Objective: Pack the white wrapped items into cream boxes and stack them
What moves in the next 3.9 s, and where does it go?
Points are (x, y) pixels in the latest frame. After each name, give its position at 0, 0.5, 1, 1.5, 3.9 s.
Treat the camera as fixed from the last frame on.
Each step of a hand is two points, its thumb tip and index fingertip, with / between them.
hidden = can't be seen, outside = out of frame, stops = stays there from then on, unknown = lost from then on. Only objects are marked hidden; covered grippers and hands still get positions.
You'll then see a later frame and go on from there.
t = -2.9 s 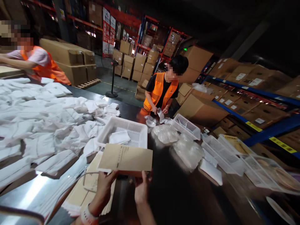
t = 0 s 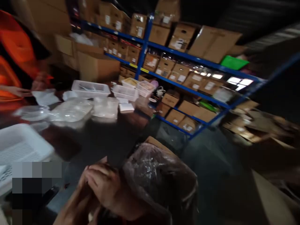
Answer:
cream cardboard box: (95, 203) (103, 218) (107, 214) outside (86, 205)
right hand: (85, 175)/(81, 176) (96, 192)/(94, 187) (108, 184)/(102, 183) (101, 190)/(94, 186) (83, 175)/(82, 177)

